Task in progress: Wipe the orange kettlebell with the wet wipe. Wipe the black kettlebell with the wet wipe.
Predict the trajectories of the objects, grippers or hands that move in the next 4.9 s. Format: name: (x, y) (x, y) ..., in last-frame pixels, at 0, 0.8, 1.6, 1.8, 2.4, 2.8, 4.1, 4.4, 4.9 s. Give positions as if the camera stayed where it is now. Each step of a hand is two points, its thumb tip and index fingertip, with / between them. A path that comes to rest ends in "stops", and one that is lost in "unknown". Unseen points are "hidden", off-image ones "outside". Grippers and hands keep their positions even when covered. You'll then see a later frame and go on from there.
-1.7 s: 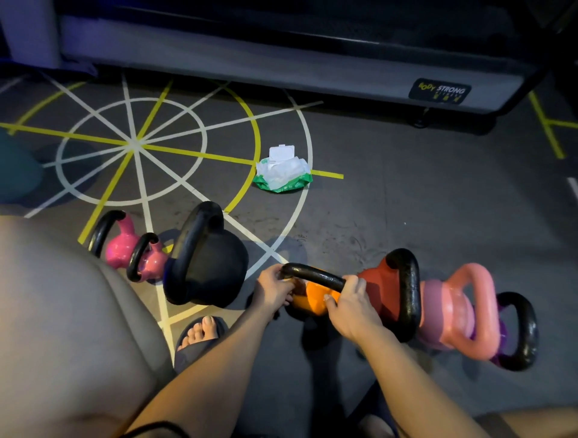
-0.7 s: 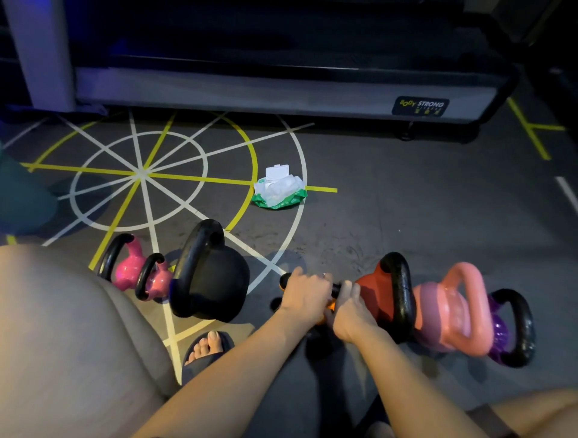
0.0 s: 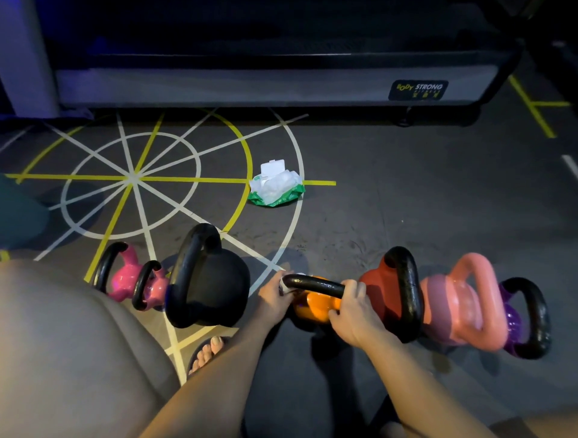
white wet wipe: (285, 285) (303, 272) (285, 296) (293, 296) (302, 305) (263, 213) (233, 238) (224, 238) (229, 248)
left hand: (297, 291)/(296, 278) (305, 289)/(304, 279) (297, 310)/(290, 309) (308, 312)/(292, 317) (311, 305)/(298, 314) (271, 221)/(268, 218) (203, 257)/(189, 262) (197, 263)/(194, 266) (194, 273)/(191, 269)
right hand: (333, 307)/(340, 284) (331, 309)/(341, 286) (306, 262)/(325, 258) (298, 271)/(315, 267) (307, 277)/(322, 267) (277, 248)/(277, 191) (236, 227)/(240, 231) (231, 234)/(226, 237) (216, 223)/(213, 235)

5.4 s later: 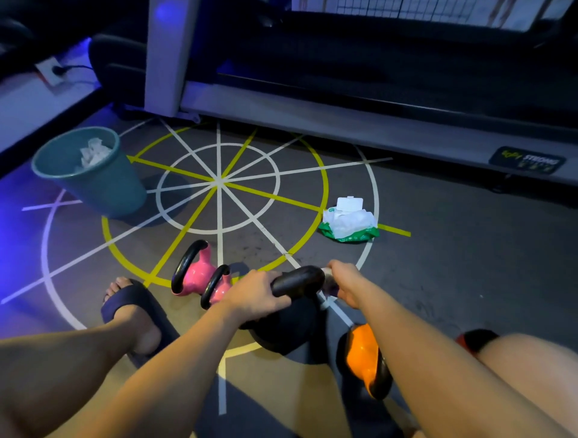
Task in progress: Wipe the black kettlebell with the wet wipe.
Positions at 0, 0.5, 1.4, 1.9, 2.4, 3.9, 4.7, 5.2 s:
white wet wipe: (328, 280) (325, 289) (326, 291) (316, 263) (323, 268) (311, 263) (306, 258) (278, 271)
left hand: (288, 298)/(284, 290) (287, 295)/(282, 287) (287, 296)/(278, 293) (289, 296)/(279, 291) (287, 295)/(272, 293) (287, 295)/(274, 295) (261, 268)/(267, 286) (256, 276)/(267, 277)
right hand: (331, 268)/(324, 272) (318, 270)/(320, 273) (327, 289)/(317, 281) (320, 264)/(313, 259) (324, 274)/(320, 268) (322, 277)/(305, 261) (321, 274)/(301, 260) (292, 289)/(269, 275)

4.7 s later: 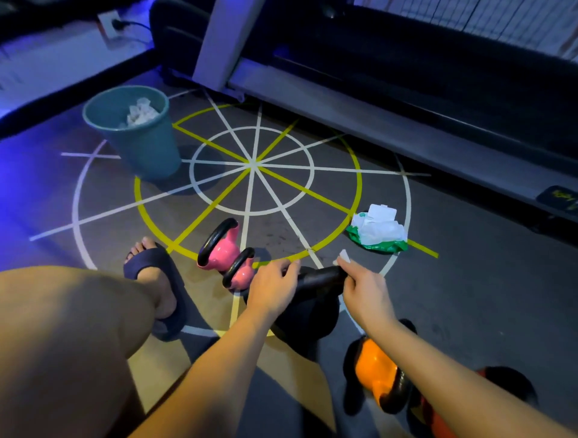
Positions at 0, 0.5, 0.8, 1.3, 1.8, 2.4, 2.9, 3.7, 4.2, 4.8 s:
black kettlebell: (304, 303) (300, 310) (305, 317) (301, 313) (302, 314) (295, 317) (298, 315) (294, 317) stops
white wet wipe: (342, 258) (314, 266) (356, 268) (319, 275) (341, 268) (329, 270) (336, 270) (322, 266) (308, 273) (272, 283)
left hand: (295, 260)/(296, 278) (289, 266)/(298, 270) (314, 280)/(298, 281) (277, 312)/(288, 285) (279, 309)/(274, 283) (275, 315)/(268, 296) (275, 313)/(265, 291) (276, 315)/(264, 298) (276, 315)/(264, 299) (237, 298)/(246, 269)
right hand: (355, 277)/(336, 260) (324, 287)/(304, 267) (362, 283)/(349, 263) (324, 296)/(299, 271) (345, 286)/(325, 265) (329, 288)/(308, 267) (343, 294)/(318, 269) (329, 288)/(309, 264) (323, 300)/(297, 274) (284, 312)/(260, 287)

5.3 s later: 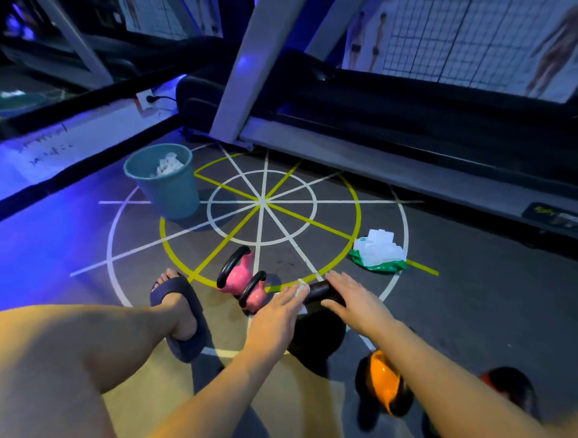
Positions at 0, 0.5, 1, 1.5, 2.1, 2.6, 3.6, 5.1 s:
white wet wipe: (302, 291) (290, 309) (288, 296) (283, 302) (280, 303) (279, 305) (281, 326) hidden
left hand: (300, 305)/(306, 283) (285, 310)/(283, 292) (304, 309)/(311, 289) (278, 304)/(280, 287) (280, 312)/(276, 292) (284, 315)/(279, 292) (269, 325)/(276, 316) (286, 311)/(290, 291)

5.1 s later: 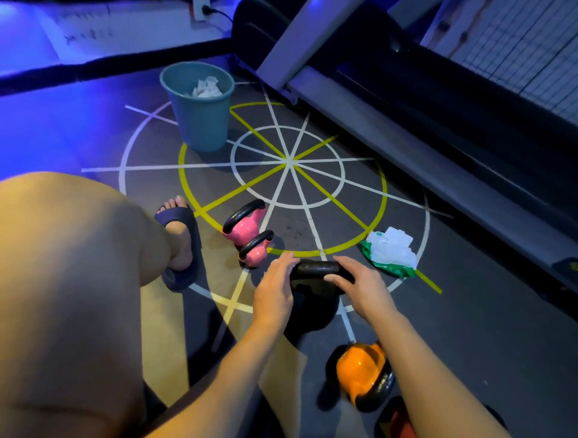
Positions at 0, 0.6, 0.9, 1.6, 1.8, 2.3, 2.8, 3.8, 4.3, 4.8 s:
black kettlebell: (312, 296) (314, 299) (300, 294) (323, 303) (323, 303) (313, 294) (313, 292) (301, 293) (305, 291) (307, 293)
white wet wipe: hidden hidden (304, 273) (364, 268) (355, 268) (343, 258) (347, 299) (339, 302) (335, 287) (336, 290)
left hand: (286, 278)/(296, 260) (303, 265)/(311, 256) (335, 277)/(342, 257) (366, 272)/(363, 263) (364, 279)/(359, 269) (325, 250)/(317, 262) (313, 242)/(305, 264) (330, 300)/(331, 296) (328, 289)/(327, 287) (329, 301)/(330, 297)
right hand: (329, 273)/(336, 255) (328, 276)/(335, 256) (352, 284)/(354, 260) (376, 295)/(376, 288) (362, 275)/(358, 254) (366, 268)/(360, 271) (350, 303)/(347, 302) (355, 295)/(350, 301) (360, 285)/(357, 262) (357, 286)/(353, 263)

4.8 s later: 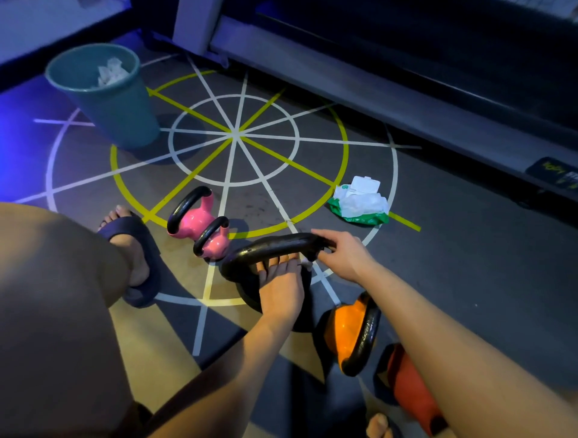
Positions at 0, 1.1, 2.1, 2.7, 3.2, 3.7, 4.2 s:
white wet wipe: (303, 261) (293, 257) (302, 260) (305, 259) (297, 258) (276, 263) (303, 257)
left hand: (298, 275)/(298, 270) (299, 276)/(302, 265) (297, 265)/(303, 271) (296, 259)/(297, 264) (298, 263)/(295, 249) (275, 267)/(273, 258) (307, 260)/(307, 254)
right hand: (320, 253)/(311, 228) (321, 256)/(313, 229) (327, 257)/(324, 231) (330, 245)/(319, 234) (329, 256)/(316, 234) (329, 266)/(313, 244) (336, 255)/(318, 230)

